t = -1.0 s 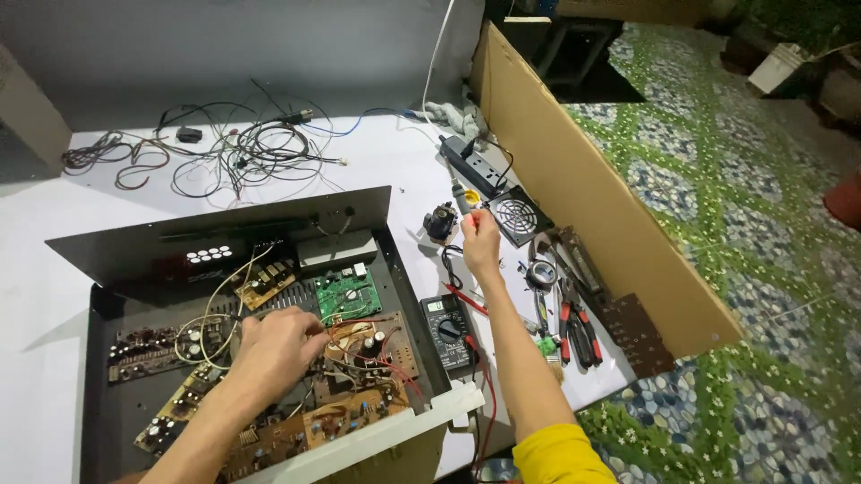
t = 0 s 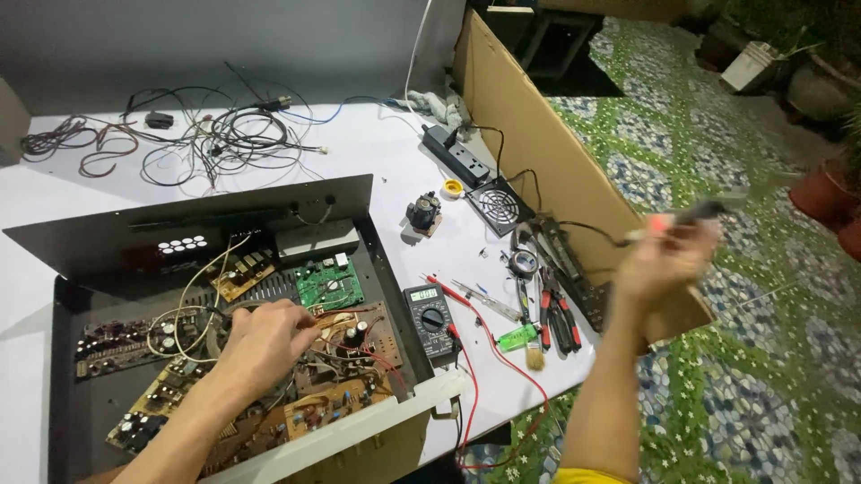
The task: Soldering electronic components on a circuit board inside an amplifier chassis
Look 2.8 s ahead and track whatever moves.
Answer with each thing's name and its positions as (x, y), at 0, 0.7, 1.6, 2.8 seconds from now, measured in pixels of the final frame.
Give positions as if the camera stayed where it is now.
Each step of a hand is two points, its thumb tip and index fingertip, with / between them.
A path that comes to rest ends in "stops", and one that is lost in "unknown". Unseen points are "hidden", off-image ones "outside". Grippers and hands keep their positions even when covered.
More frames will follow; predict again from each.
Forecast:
gray soldering iron: (686, 218) (437, 200) (432, 202) (433, 217)
right hand: (650, 211)/(665, 210) (439, 227)/(444, 212) (429, 226)/(443, 216) (503, 307)/(504, 304)

